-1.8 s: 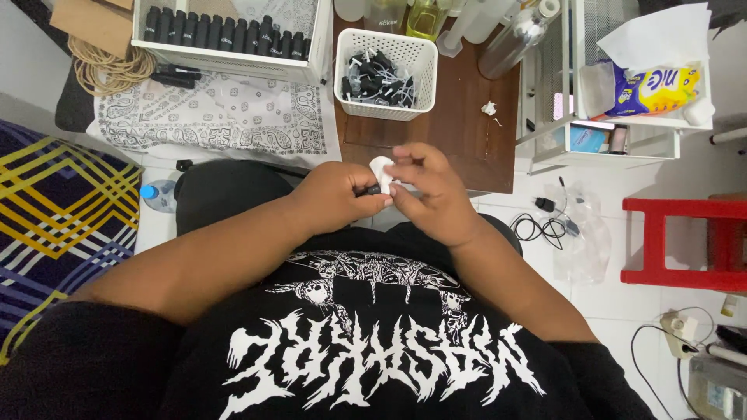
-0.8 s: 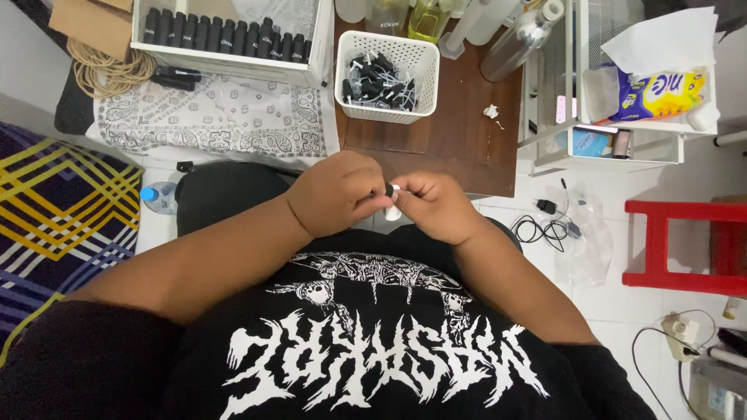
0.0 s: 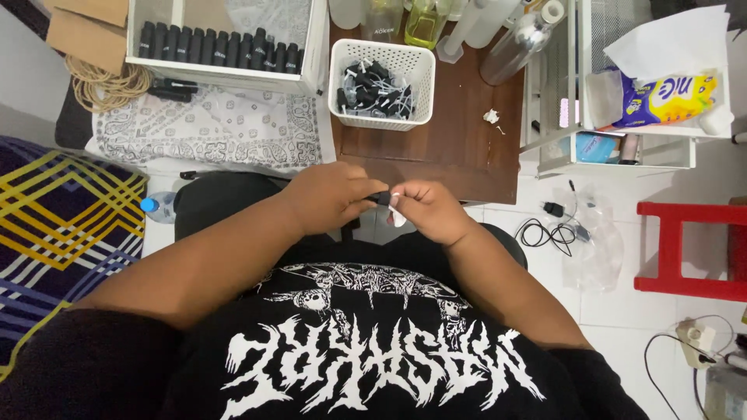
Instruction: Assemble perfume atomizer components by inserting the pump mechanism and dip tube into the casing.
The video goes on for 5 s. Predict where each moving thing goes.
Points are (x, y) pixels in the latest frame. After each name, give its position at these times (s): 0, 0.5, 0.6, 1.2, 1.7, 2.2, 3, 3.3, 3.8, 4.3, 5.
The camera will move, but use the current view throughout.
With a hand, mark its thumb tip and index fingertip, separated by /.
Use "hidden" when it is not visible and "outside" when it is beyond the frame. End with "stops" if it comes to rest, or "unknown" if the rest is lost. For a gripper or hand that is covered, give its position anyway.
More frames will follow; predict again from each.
crumpled white tissue: (397, 213) (420, 179) (423, 176) (431, 174) (431, 171) (425, 173) (429, 188) (429, 190) (430, 195) (431, 205) (424, 183)
black atomizer bottle: (379, 198) (354, 101) (351, 93) hidden hidden hidden hidden hidden hidden hidden hidden
black atomizer bottle: hidden hidden hidden hidden hidden (176, 96) (254, 113) (356, 200) (377, 210) (316, 149) (378, 144)
left hand: (375, 204)/(380, 188) (362, 106)/(360, 95) (360, 99)/(354, 77) (247, 83)/(250, 85) (180, 77)/(156, 88) (165, 96)/(156, 76) (259, 129)/(270, 111) (357, 215)/(378, 177) (364, 225)/(353, 211) (358, 194)/(347, 142) (413, 150)/(430, 113)
right hand: (391, 199)/(388, 204) (419, 166)/(417, 169) (424, 165)/(421, 170) (431, 163)/(429, 168) (432, 160)/(430, 166) (428, 163)/(425, 170) (429, 173)/(420, 173) (365, 197)/(382, 216) (359, 221)/(390, 226) (451, 159)/(414, 192) (428, 142)/(390, 161)

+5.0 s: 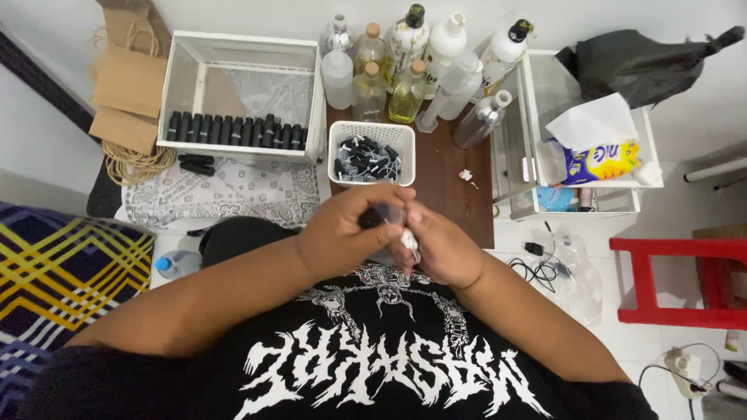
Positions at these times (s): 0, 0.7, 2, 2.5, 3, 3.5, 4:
crumpled white tissue: (410, 241) (402, 212) (399, 223) (390, 232) (400, 219) (393, 234) (398, 231)
black atomizer bottle: (372, 218) (369, 216) (367, 222) (368, 232) (363, 212) (368, 242) (371, 239)
left hand: (398, 222)/(409, 195) (396, 220)/(398, 196) (391, 226)/(391, 224) (392, 240)/(392, 226) (387, 219)/(387, 213) (394, 251)/(395, 222) (395, 244)/(401, 217)
right hand: (410, 210)/(382, 225) (405, 218)/(400, 203) (408, 228)/(406, 215) (400, 239)/(400, 233) (410, 225)/(410, 220) (401, 238)/(400, 235) (403, 231)/(401, 227)

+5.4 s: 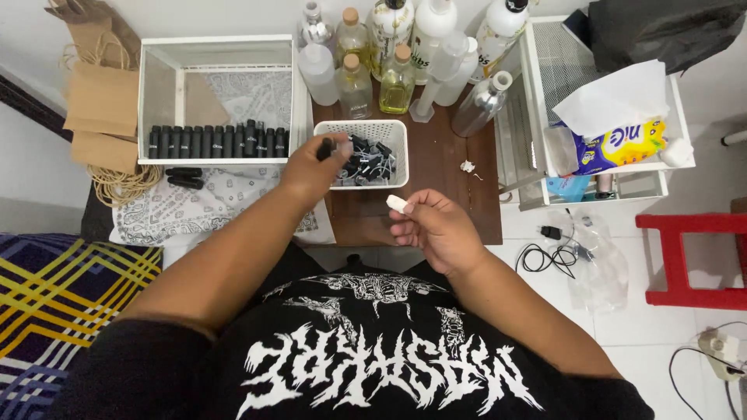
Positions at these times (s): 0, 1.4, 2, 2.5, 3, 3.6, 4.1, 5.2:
crumpled white tissue: (397, 204) (382, 229) (371, 235) (371, 256) (407, 246) (365, 263) (398, 242) (354, 272)
black atomizer bottle: (326, 148) (339, 236) (329, 245) (313, 249) (276, 240) (309, 264) (279, 245) (293, 248)
thin translucent dip tube: hidden (403, 217) (393, 244) (387, 257) (384, 244) (363, 265) (343, 223) (331, 264)
left hand: (348, 154)/(342, 140) (369, 234)/(365, 220) (360, 246)/(358, 235) (343, 249)/(339, 242) (309, 236)/(304, 233) (339, 275)/(339, 266) (309, 249)/(313, 242) (326, 245)/(321, 239)
right hand: (404, 207)/(407, 204) (377, 236)/(381, 212) (364, 244)/(368, 229) (370, 256)/(373, 245) (407, 246)/(408, 234) (358, 266)/(365, 254) (397, 235)/(396, 233) (341, 280)/(336, 274)

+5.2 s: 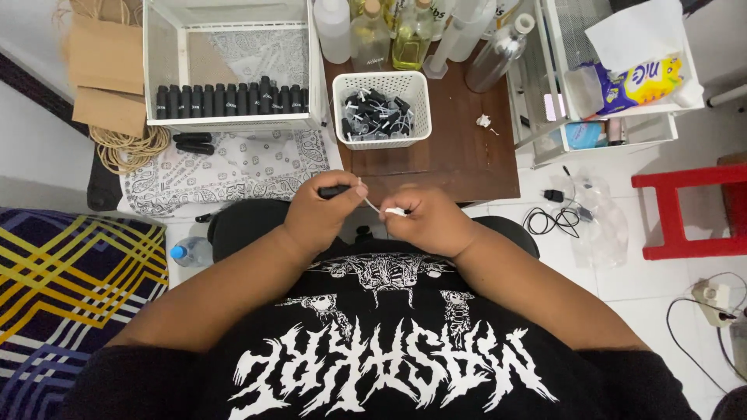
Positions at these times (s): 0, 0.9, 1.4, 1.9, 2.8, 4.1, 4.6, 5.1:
crumpled white tissue: (396, 212) (398, 186) (432, 160) (462, 201) (500, 222) hidden hidden hidden
black atomizer bottle: (334, 190) (350, 117) (396, 150) (424, 173) (480, 218) (455, 216) (437, 202) (423, 203)
left hand: (367, 186)/(361, 180) (352, 102)/(356, 113) (419, 151)/(414, 149) (486, 207)/(466, 196) (502, 232)/(480, 210) (471, 242)/(464, 212) (438, 217)/(427, 211) (428, 214)/(428, 194)
right hand: (383, 221)/(377, 215) (392, 196)/(391, 182) (436, 168)/(440, 148) (459, 188)/(455, 182) (493, 221)/(494, 207) (460, 220)/(454, 204) (443, 206)/(436, 192) (428, 207)/(421, 193)

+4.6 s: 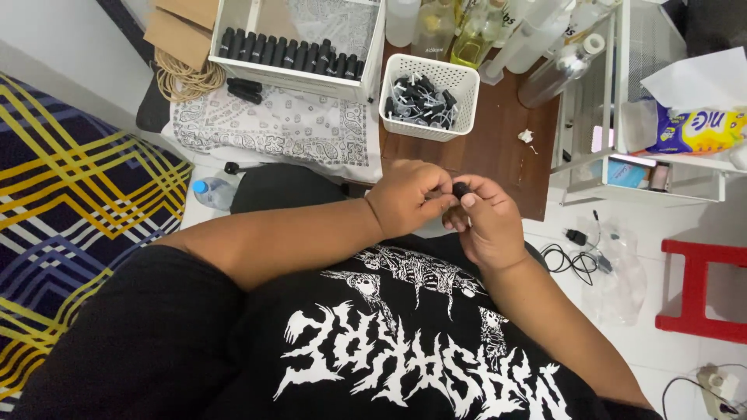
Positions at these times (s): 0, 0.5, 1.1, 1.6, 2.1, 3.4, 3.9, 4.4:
crumpled white tissue: hidden hidden (436, 184) (440, 156) (448, 149) (428, 146) (431, 160) (422, 198)
black atomizer bottle: (459, 189) (445, 187) (435, 155) (422, 134) (366, 89) hidden hidden hidden
black atomizer bottle: (244, 94) (244, 94) (244, 94) (244, 94) (244, 94) (290, 98) (413, 178) (418, 195)
left hand: (456, 203)/(447, 194) (447, 196)/(452, 176) (434, 161)/(437, 153) (429, 139)/(427, 133) (370, 98)/(362, 93) (285, 88)/(297, 93) (412, 175)/(418, 156) (417, 167)/(427, 174)
right hand: (464, 195)/(460, 182) (448, 194)/(445, 179) (435, 183)/(431, 174) (449, 151)/(444, 146) (455, 140)/(448, 138) (433, 148)/(433, 135) (435, 164)/(436, 157) (432, 204)/(437, 199)

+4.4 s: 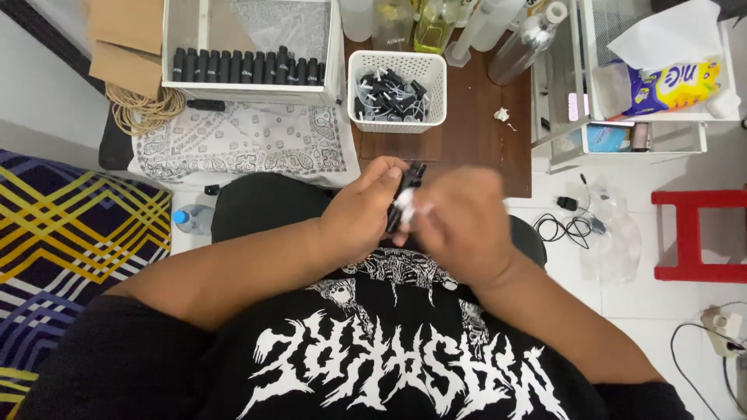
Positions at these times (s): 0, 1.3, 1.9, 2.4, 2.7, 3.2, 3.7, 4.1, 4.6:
crumpled white tissue: (406, 204) (441, 173) (468, 159) (460, 167) stops
black atomizer bottle: (403, 198) (418, 192) (389, 131) (339, 54) (288, 52) (271, 57) hidden hidden hidden
black atomizer bottle: (205, 105) (205, 105) (205, 105) (205, 105) (205, 105) (205, 105) (206, 106) (216, 106) (267, 130)
left hand: (397, 170)/(409, 175) (424, 152)/(430, 172) (397, 98)/(391, 114) (354, 62)/(341, 60) (302, 60)/(284, 50) (285, 57)/(269, 55) (230, 123)/(222, 117) (221, 113)/(206, 98) (278, 119)/(275, 121)
right hand: (417, 210)/(422, 203) (438, 175)/(444, 168) (468, 162)/(472, 165) (465, 171)/(467, 174) stops

